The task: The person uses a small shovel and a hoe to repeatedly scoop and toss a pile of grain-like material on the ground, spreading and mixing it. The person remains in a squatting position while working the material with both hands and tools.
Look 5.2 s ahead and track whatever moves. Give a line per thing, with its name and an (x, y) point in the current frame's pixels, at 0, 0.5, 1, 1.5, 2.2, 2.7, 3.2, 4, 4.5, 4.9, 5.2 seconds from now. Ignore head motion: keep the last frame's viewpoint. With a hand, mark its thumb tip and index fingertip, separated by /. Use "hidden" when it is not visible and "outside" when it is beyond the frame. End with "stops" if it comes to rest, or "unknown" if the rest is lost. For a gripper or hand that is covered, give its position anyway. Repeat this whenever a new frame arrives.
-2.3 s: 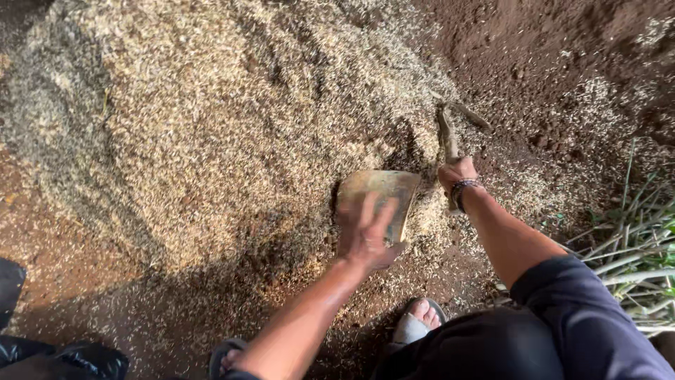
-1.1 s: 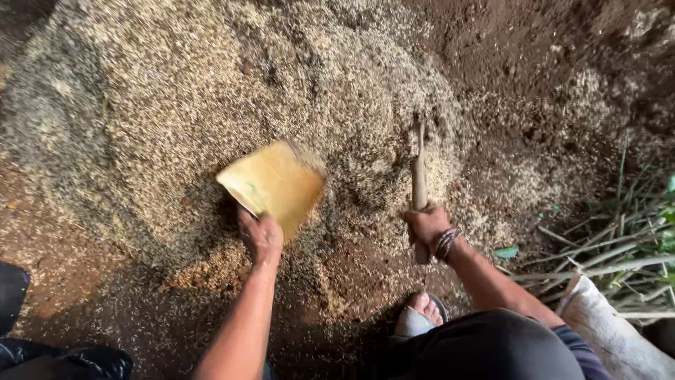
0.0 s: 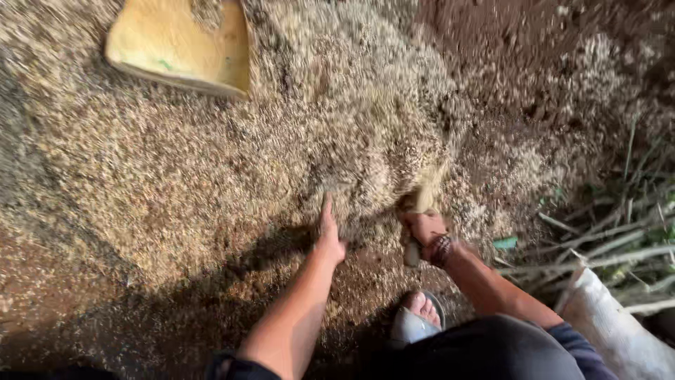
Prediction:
small wooden-handled hoe: (424, 198) (427, 161) (385, 146) (371, 157) (402, 196) (435, 106) (414, 169) (408, 128) (370, 143) (394, 173) (403, 215)
left hand: (325, 193)/(326, 209) (320, 147)/(330, 153) (293, 195)/(269, 197) (295, 205)/(267, 218) (312, 184)/(317, 198) (266, 152)/(244, 153) (293, 194)/(259, 214) (277, 145)/(270, 156) (271, 191)/(241, 212) (291, 200)/(277, 219) (303, 154)/(316, 163)
right hand: (405, 219)/(402, 218) (417, 202)/(420, 196) (395, 198)/(395, 184) (388, 204)/(387, 188) (393, 221)/(390, 218) (410, 155)/(415, 144) (412, 204)/(416, 191) (401, 169)/(410, 161) (383, 184)/(387, 172) (384, 207)/(387, 202) (385, 228)/(388, 238)

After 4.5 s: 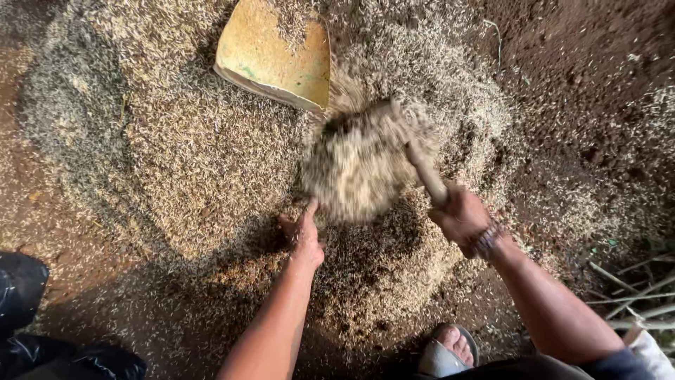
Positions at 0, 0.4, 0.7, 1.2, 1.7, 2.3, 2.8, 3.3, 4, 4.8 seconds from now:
small wooden-handled hoe: (422, 167) (439, 199) (446, 243) (424, 173) (490, 250) (465, 182) (441, 212) (441, 217) (488, 160) (434, 239)
left hand: (315, 201)/(281, 217) (329, 211)/(311, 228) (352, 169)/(360, 178) (310, 224)/(292, 225) (352, 262)/(364, 270) (333, 174)/(356, 183) (308, 218)/(287, 229) (336, 169)/(356, 163) (302, 218)/(298, 226) (340, 143)/(364, 142)
right hand: (431, 209)/(435, 197) (425, 232)/(429, 227) (425, 253)/(427, 264) (427, 216)/(426, 211) (459, 279)/(462, 282) (453, 227)/(460, 218) (418, 232)/(420, 235) (429, 248)/(436, 241) (461, 199)/(468, 193) (430, 256)/(426, 257)

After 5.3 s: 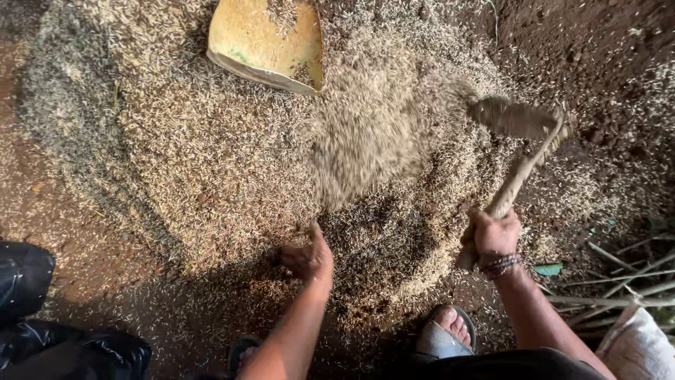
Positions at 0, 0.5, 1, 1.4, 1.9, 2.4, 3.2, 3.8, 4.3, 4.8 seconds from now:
yellow plastic scoop: (267, 42) (267, 42) (267, 42) (267, 42) (267, 42) (267, 42) (267, 42) (267, 35) (283, 39) (362, 89)
small wooden-handled hoe: (514, 182) (423, 250) (515, 117) (427, 217) (471, 99) (471, 133) (448, 175) (476, 196) (516, 192) (539, 192)
left hand: (316, 221)/(273, 247) (356, 192)/(371, 194) (313, 173)/(292, 182) (330, 191)/(325, 207) (315, 167)/(323, 172) (302, 198)/(280, 210) (344, 115)/(333, 120) (290, 122)/(267, 72) (292, 83)/(283, 91) (356, 154)/(348, 144)
right hand: (473, 217)/(481, 214) (412, 266)/(410, 269) (468, 162)/(476, 155) (410, 241)/(410, 244) (444, 155)/(451, 143) (453, 179)/(456, 175) (447, 219)/(455, 217) (453, 232)/(453, 230) (481, 218)/(482, 221) (504, 223)/(506, 220)

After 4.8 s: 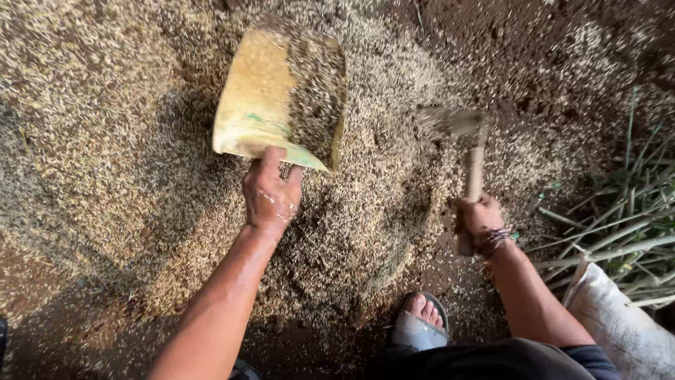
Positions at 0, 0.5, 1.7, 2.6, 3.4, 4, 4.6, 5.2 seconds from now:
yellow plastic scoop: (282, 97) (362, 151) (455, 217) (284, 39) (409, 137) (403, 256) (221, 110) (239, 115)
small wooden-handled hoe: (476, 171) (532, 190) stops
left hand: (297, 161)/(285, 153) (373, 205)/(363, 198) (298, 224)/(270, 246) (91, 94)/(140, 96) (249, 250)/(231, 271) (309, 256)/(289, 265) (122, 155)/(142, 153) (138, 174)/(200, 176)
right hand: (460, 203)/(461, 200) (441, 227)/(436, 200) (472, 216)/(467, 209) (283, 69)/(280, 78) (437, 123)/(437, 112) (419, 257)/(421, 240) (239, 121)/(237, 106) (245, 128)/(227, 55)

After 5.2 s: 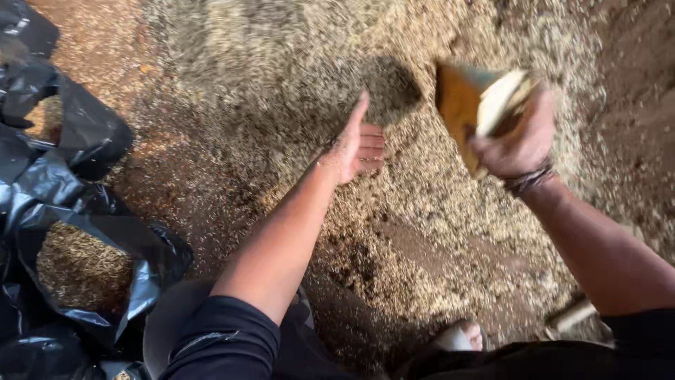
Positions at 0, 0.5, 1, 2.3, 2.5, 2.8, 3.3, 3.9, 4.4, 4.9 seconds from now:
yellow plastic scoop: (483, 111) (428, 235) (380, 286) (445, 300) (425, 272) (477, 223) (433, 208) (476, 190) (631, 250) (538, 237)
left hand: (362, 102)/(372, 128) (437, 240)/(440, 222) (381, 283)/(380, 257) (449, 301)/(434, 276) (436, 264)/(418, 235) (480, 228)/(468, 214) (444, 204)/(432, 199) (462, 147)/(471, 148) (387, 175)/(374, 188) (411, 192)/(365, 186)
right hand: (470, 121)/(525, 67) (487, 243)/(499, 194) (514, 208)/(527, 171) (552, 217)/(564, 188) (565, 227)/(574, 201) (572, 223)/(583, 202) (581, 213)/(595, 189) (482, 243)/(555, 168) (661, 258)/(673, 239) (547, 241)/(565, 240)

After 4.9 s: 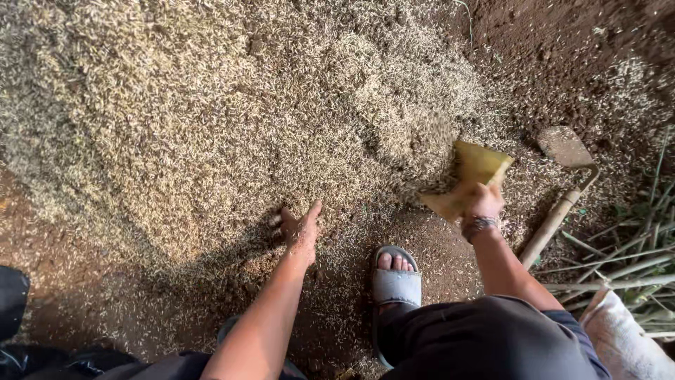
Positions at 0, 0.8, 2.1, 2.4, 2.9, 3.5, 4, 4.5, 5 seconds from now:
yellow plastic scoop: (468, 179) (433, 82) (407, 181) (341, 2) outside (463, 96) (427, 59) (392, 100) (321, 97)
left hand: (318, 200)/(280, 209) (316, 202)/(281, 211) (333, 174)/(327, 182) (199, 33)/(204, 33) (185, 115)/(163, 125) (348, 225)/(345, 234) (320, 202)/(300, 214) (301, 197)/(292, 207) (304, 192)/(290, 204)
right hand: (476, 182)/(496, 170) (424, 88)/(447, 47) (403, 183)/(401, 180) (350, 13)/(334, 42) outside (457, 112)/(499, 72) (417, 69)/(437, 24) (431, 69)/(406, 72) (356, 119)/(328, 67)

